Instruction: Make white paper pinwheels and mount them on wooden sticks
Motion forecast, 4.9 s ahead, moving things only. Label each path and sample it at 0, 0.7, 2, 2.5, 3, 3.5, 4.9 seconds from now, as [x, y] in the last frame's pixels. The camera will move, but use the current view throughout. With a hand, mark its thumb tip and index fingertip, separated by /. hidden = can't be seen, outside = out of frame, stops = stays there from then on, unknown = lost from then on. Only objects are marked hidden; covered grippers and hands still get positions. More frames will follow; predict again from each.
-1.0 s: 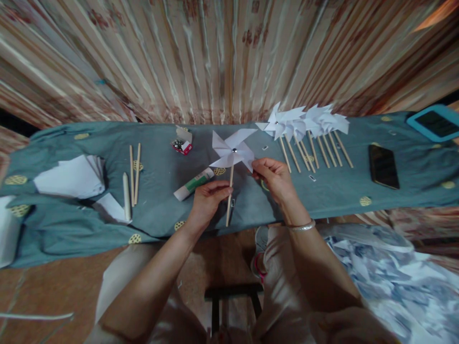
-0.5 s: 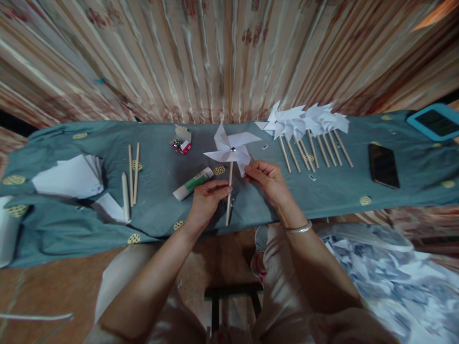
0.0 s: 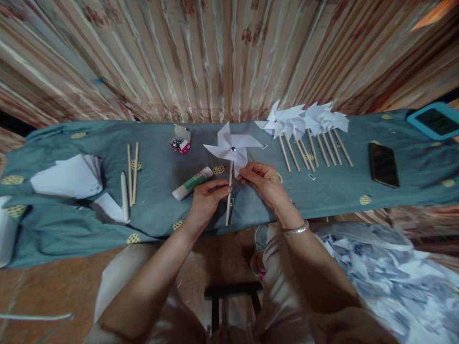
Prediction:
right hand: [240, 170]/[242, 178] [236, 172]/[238, 180] [260, 155]/[261, 161] [256, 159]/[258, 166] [253, 162]/[254, 170] [249, 165]/[250, 173] [233, 173]/[239, 181]

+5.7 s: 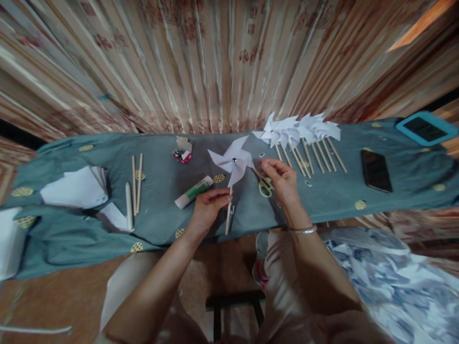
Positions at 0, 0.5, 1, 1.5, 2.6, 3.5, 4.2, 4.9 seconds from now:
white paper pinwheel on a wooden stick: [234, 165] [233, 164] [232, 164] [230, 162] [227, 161] [228, 162] [226, 162] [207, 158]
left hand: [235, 196]/[232, 192] [235, 196]/[232, 193] [236, 194]/[230, 191] [234, 193]/[229, 190] [231, 192]/[227, 189] [232, 194]/[227, 190] [230, 195]/[224, 190] [213, 192]/[209, 187]
right hand: [261, 163]/[262, 165] [253, 162]/[253, 164] [250, 164]/[252, 169] [247, 168]/[249, 174] [233, 175]/[238, 183] [225, 180]/[232, 188] [218, 186]/[224, 190] [205, 209]/[210, 209]

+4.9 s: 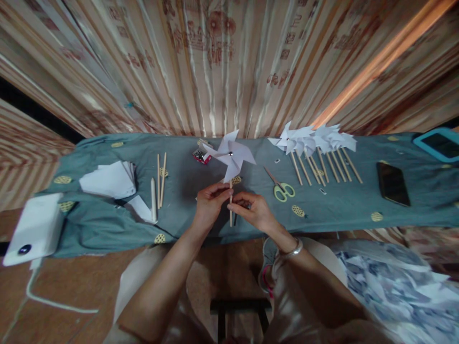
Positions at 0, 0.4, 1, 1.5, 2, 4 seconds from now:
white paper pinwheel on a wooden stick: [231, 159] [227, 158] [232, 168] [252, 169] [288, 143] [283, 144]
left hand: [235, 191]/[231, 186] [234, 189]/[229, 186] [238, 195]/[233, 191] [238, 202]/[236, 197] stops
right hand: [227, 206]/[229, 207] [225, 210]/[231, 212] [235, 220]/[237, 225] [262, 217]/[263, 224] [297, 182]/[298, 184] [291, 175]/[298, 175]

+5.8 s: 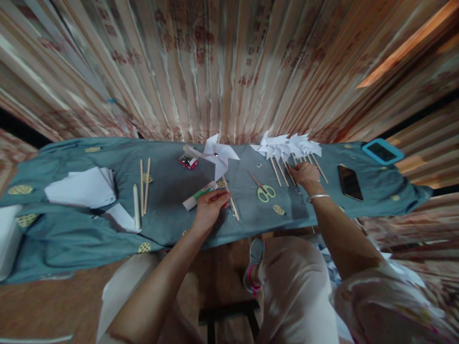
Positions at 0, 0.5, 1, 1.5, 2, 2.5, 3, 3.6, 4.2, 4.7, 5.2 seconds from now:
white paper pinwheel on a wooden stick: [217, 160] [217, 159] [218, 159] [218, 159] [221, 159] [222, 159] [224, 160] [225, 159] [227, 160] [251, 147] [268, 151]
right hand: [291, 170]/[294, 172] [293, 169]/[297, 170] [295, 167]/[299, 170] [289, 169]/[294, 173] [280, 171]/[285, 173] [284, 171]/[288, 174] [275, 173]/[278, 175] [279, 171]/[279, 173] [236, 205]/[236, 207] [260, 183]/[260, 188] [275, 177]/[276, 178]

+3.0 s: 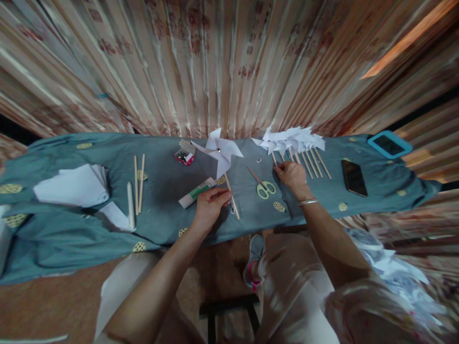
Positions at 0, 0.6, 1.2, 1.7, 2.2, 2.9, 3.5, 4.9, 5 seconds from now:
white paper pinwheel on a wooden stick: [220, 155] [221, 154] [224, 155] [250, 141] [268, 145] stops
left hand: [234, 193]/[231, 193] [236, 193]/[232, 193] [239, 193]/[234, 194] [237, 195]/[234, 192] [235, 195]/[233, 194] [234, 196]/[233, 194] [225, 198]/[226, 197] [98, 195]/[92, 186] [99, 197]/[92, 188]
right hand: [275, 168]/[279, 170] [279, 167]/[280, 168] [233, 203]/[233, 205] [260, 180]/[259, 184] [275, 172]/[276, 174] [276, 171]/[278, 173] [259, 172]/[260, 173] [227, 186]/[224, 187] [228, 186]/[225, 187]

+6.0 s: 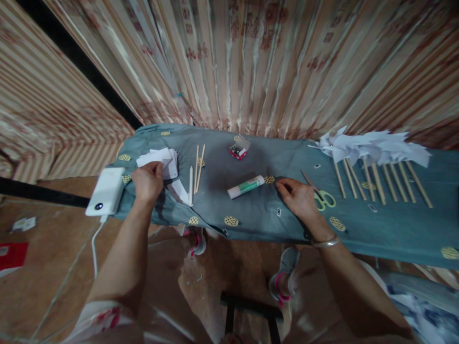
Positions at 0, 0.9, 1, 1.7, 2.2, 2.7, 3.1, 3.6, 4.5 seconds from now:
white square sheet of paper: [160, 160] [162, 159] [162, 159] [241, 172] [285, 219] [295, 218] [301, 215] [305, 214] [299, 209]
right hand: [279, 184]/[274, 185] [278, 183]/[274, 185] [278, 183]/[273, 184] [288, 171]/[283, 171] [286, 196]/[282, 197] [294, 194]/[291, 196] [301, 189]/[299, 192] [307, 187]/[305, 190] [304, 187]/[301, 188]

